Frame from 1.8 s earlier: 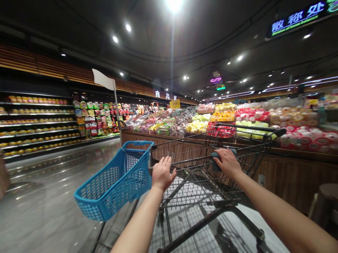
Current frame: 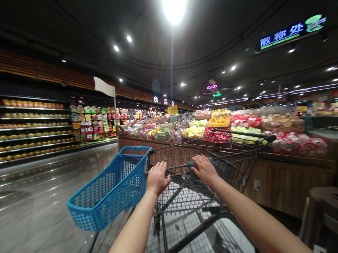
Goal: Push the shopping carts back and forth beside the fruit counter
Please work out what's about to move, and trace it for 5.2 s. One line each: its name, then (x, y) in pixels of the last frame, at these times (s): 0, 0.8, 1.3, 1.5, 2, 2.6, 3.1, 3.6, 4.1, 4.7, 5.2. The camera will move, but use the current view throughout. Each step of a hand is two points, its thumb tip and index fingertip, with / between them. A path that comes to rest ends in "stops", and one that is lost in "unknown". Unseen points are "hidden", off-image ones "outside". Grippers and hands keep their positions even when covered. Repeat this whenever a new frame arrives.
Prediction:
blue-gray cloth: (199, 168) (195, 167) (215, 165) (209, 164) (194, 168) (199, 167) (203, 167) (203, 166) (204, 166) (196, 167) (207, 166)
right hand: (193, 167)/(192, 159) (184, 169)/(185, 161) (208, 161)/(208, 157) (198, 164)/(199, 159) (188, 168)/(188, 161) (188, 168)/(189, 160) (196, 165)/(196, 158) (192, 167)/(194, 158) (198, 167)/(198, 158) (186, 170)/(187, 160) (200, 166)/(200, 158)

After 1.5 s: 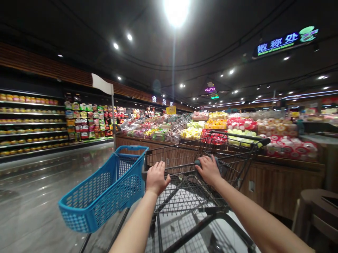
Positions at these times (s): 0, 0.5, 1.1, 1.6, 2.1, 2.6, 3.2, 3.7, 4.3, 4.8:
blue-gray cloth: (205, 165) (191, 169) (196, 167) (200, 168) (200, 167) (201, 167) (193, 168) (203, 167) (193, 169) (209, 167)
left hand: (168, 174)/(165, 163) (162, 176)/(162, 163) (168, 176)/(166, 163) (164, 177)/(164, 165) (168, 176)/(166, 164) (164, 177)/(164, 165) (170, 178)/(167, 164) (167, 178)/(166, 165) (173, 179)/(171, 166) (173, 180)/(171, 167)
right hand: (195, 164)/(196, 160) (185, 169)/(185, 162) (185, 168)/(186, 161) (193, 166)/(193, 159) (189, 168)/(191, 159) (195, 168)/(195, 159) (183, 170)/(185, 161) (197, 167)/(197, 159) (183, 172)/(184, 163) (203, 166)/(203, 160)

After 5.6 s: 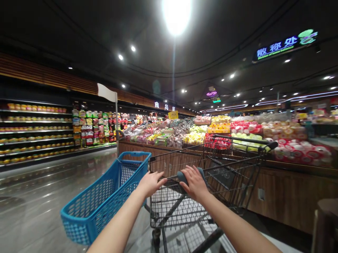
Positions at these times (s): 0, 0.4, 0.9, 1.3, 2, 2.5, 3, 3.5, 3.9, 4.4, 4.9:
black wire shopping cart: (199, 183) (201, 188) (202, 187) (197, 189) (195, 189) (195, 186) stops
blue-gray cloth: (189, 178) (195, 179) (207, 179) (199, 179) (201, 178) (189, 184) (202, 177) (188, 186) (204, 177) (192, 182) (209, 172)
left hand: (168, 178)/(165, 171) (171, 187)/(165, 175) (181, 192)/(178, 182) (158, 176)/(163, 173) (161, 182)/(166, 177) (164, 180)/(170, 179) (168, 180)/(173, 184) (166, 181)/(172, 184) stops
right hand: (181, 181)/(181, 172) (188, 183)/(187, 174) (198, 181)/(197, 175) (187, 180)/(188, 176) (195, 180)/(194, 172) (179, 188)/(179, 178) (196, 175)/(195, 171) (182, 186)/(179, 180) (199, 174)/(196, 171) (187, 183)/(185, 177) (205, 169)/(203, 167)

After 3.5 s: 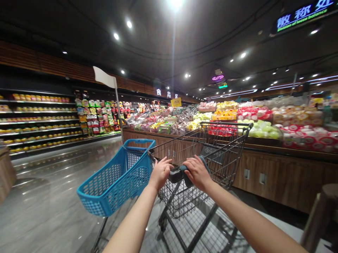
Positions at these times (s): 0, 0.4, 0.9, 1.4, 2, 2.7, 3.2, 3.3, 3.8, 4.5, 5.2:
blue-gray cloth: (191, 171) (207, 163) (196, 168) (212, 159) (199, 168) (197, 166) (207, 161) (207, 161) (190, 170) (197, 165) (206, 161)
left hand: (169, 166)/(175, 169) (169, 167)/(174, 171) (170, 167)/(175, 171) (170, 167)/(175, 171) (169, 167)/(175, 171) (169, 166)/(175, 162) (169, 166)/(174, 159) stops
right hand: (185, 171)/(182, 166) (202, 160)/(199, 157) (190, 168)/(188, 163) (208, 155)/(206, 154) (194, 169)/(191, 158) (189, 170)/(189, 160) (200, 159)/(199, 155) (201, 158)/(200, 155) (184, 174)/(182, 162) (190, 164)/(189, 159) (201, 158)/(198, 152)

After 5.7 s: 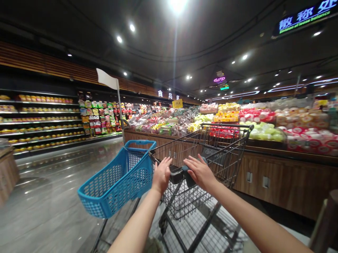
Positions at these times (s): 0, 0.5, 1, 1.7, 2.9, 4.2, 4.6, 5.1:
blue-gray cloth: (192, 171) (204, 166) (196, 167) (208, 163) (204, 166) (202, 168) (193, 175) (206, 167)
right hand: (188, 171)/(184, 161) (200, 163)/(196, 154) (189, 166)/(184, 161) (204, 156)/(200, 157) (199, 160)/(196, 160) (196, 163)/(192, 161) (188, 171)/(184, 166) (201, 160)/(198, 160)

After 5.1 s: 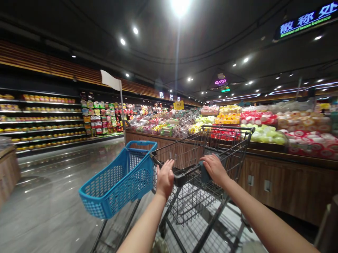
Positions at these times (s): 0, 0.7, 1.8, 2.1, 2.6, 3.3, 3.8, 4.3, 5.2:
blue-gray cloth: (207, 169) (194, 177) (192, 178) (204, 171) (197, 176) (211, 166) (192, 176) (198, 170) (219, 180)
right hand: (203, 162)/(199, 161) (190, 172)/(185, 169) (187, 173)/(182, 170) (200, 163)/(196, 164) (192, 167)/(188, 168) (207, 159)/(203, 160) (187, 177)/(184, 165) (192, 171)/(192, 161) (210, 176)/(207, 170)

